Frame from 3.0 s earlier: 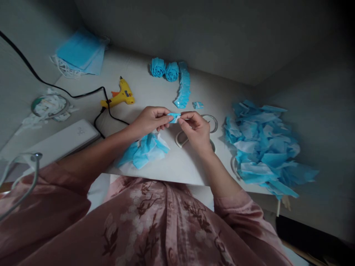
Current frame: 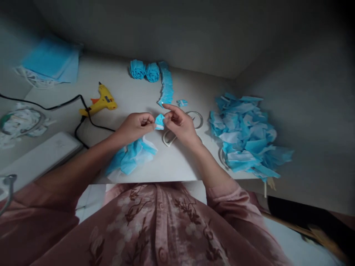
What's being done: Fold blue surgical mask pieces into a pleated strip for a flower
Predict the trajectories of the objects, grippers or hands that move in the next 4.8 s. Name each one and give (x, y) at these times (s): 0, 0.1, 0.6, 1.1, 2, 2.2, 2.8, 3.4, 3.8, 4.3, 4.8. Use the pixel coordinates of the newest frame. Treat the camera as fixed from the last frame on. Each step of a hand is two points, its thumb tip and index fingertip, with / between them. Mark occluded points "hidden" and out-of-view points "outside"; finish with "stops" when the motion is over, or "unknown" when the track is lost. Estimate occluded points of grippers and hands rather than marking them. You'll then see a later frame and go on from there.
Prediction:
small sewing pin: hidden hidden hidden hidden hidden (191, 119) (167, 121) (165, 122) (163, 124) (161, 124) hidden
right hand: (164, 118)/(163, 105) (181, 106)/(179, 95) (191, 118)/(186, 116) (184, 123)/(181, 122) (191, 118)/(190, 121) (193, 115)/(191, 118) (172, 124)/(166, 124) (170, 122)/(166, 123) (168, 123)/(165, 124) (166, 125)/(163, 125) (165, 126)/(161, 125)

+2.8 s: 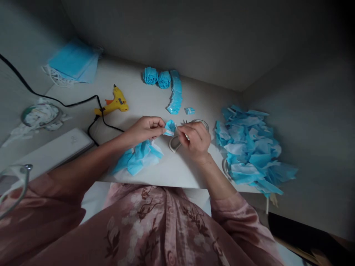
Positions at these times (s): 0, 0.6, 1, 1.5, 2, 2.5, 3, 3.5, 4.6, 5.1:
small folded blue mask piece: (170, 129) (169, 128) (169, 129) (167, 129) (166, 129) (167, 124) (170, 123) stops
small sewing pin: (175, 127) (173, 128) (171, 130) (169, 130) hidden hidden hidden hidden hidden hidden
left hand: (168, 132)/(163, 132) (168, 132)/(162, 132) (169, 129)/(165, 132) (169, 128)/(163, 132) (169, 128)/(163, 131) (167, 123)/(163, 128) (167, 124)/(162, 129) (166, 125)/(160, 126) stops
right hand: (180, 131)/(174, 130) (177, 129)/(174, 129) (175, 129)/(173, 130) (174, 131)/(171, 131) (172, 132)/(169, 131) (183, 126)/(175, 116) (166, 126)/(168, 108) (173, 118)/(169, 109) (172, 121)/(172, 124) (177, 118)/(175, 123)

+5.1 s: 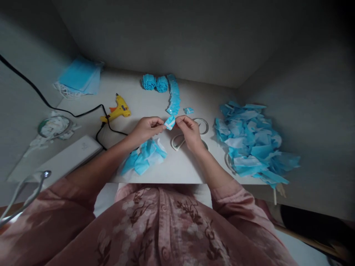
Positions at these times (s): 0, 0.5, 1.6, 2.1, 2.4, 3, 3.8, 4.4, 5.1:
small folded blue mask piece: (170, 123) (172, 125) (169, 125) (203, 105) (203, 111) (198, 111) (198, 109) (191, 106) (190, 106)
left hand: (167, 127)/(164, 129) (169, 129)/(164, 131) (166, 126)/(163, 128) (163, 122)/(165, 124) (163, 122)/(165, 123) (163, 121)/(165, 122) (163, 121)/(164, 122) (162, 121)/(163, 122) (162, 120)/(163, 119)
right hand: (176, 118)/(175, 123) (177, 118)/(175, 112) (174, 121)/(173, 110) (207, 104)/(206, 99) (205, 111)/(201, 105) (210, 110)/(206, 103) (203, 114)/(197, 103) (198, 109)/(192, 102) (203, 112)/(196, 102)

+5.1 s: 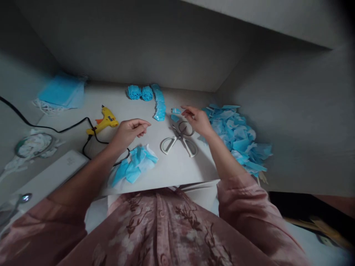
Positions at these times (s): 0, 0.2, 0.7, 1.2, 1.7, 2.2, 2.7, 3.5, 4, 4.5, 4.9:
blue and white rectangular mask piece: hidden hidden (144, 153) (138, 152) (140, 139) (156, 119) (158, 128) (155, 123) (157, 126) (157, 127) (156, 130)
left hand: (149, 126)/(150, 126) (144, 119)/(146, 121) (135, 148)/(139, 143) (133, 162)/(137, 153) (155, 178)/(159, 163) (146, 161)/(148, 162) (158, 123)/(154, 127) (153, 120)/(147, 123) (151, 118)/(153, 131) (155, 125)/(153, 131) (155, 125)/(149, 130)
right hand: (187, 115)/(180, 107) (179, 123)/(173, 116) (155, 154)/(150, 145) (145, 156)/(137, 156) (144, 138)/(147, 142) (163, 118)/(163, 120) (165, 121)/(161, 121) (158, 125)/(161, 130) (166, 126)/(158, 128) (164, 121)/(164, 129) (161, 123)/(162, 130)

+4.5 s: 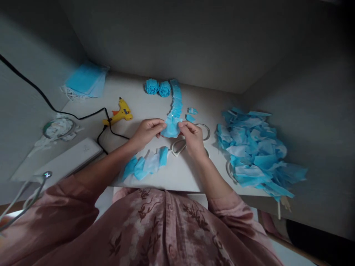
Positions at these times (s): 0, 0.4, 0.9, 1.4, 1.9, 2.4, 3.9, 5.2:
left hand: (169, 125)/(166, 131) (169, 125)/(162, 129) (167, 123)/(162, 129) (161, 117)/(163, 120) (166, 122)/(165, 125) (169, 125)/(164, 128) (169, 126)/(164, 128) (165, 119)/(163, 123)

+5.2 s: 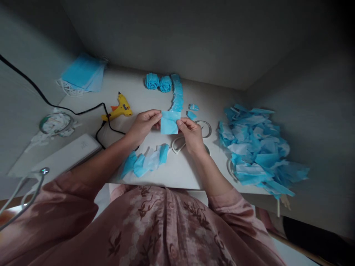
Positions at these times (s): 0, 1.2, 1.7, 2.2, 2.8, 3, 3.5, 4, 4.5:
blue and white rectangular mask piece: (170, 123) (176, 120) (169, 116) (169, 116) (170, 115) (170, 115) (169, 118) (174, 115) (170, 116)
left hand: (166, 115)/(164, 119) (169, 130)/(177, 115) (162, 118)/(165, 113) (163, 118)/(167, 113) (166, 116)/(169, 109) (167, 122)/(168, 108) (166, 121)/(168, 111) (172, 125)/(171, 126) (168, 121)/(167, 125)
right hand: (177, 120)/(175, 123) (179, 119)/(179, 120) (189, 117)/(187, 110) (177, 124)/(175, 121) (179, 121)/(178, 121) (178, 121)/(178, 122) (174, 124)/(177, 108) (176, 122)/(179, 108) (172, 125)/(175, 108)

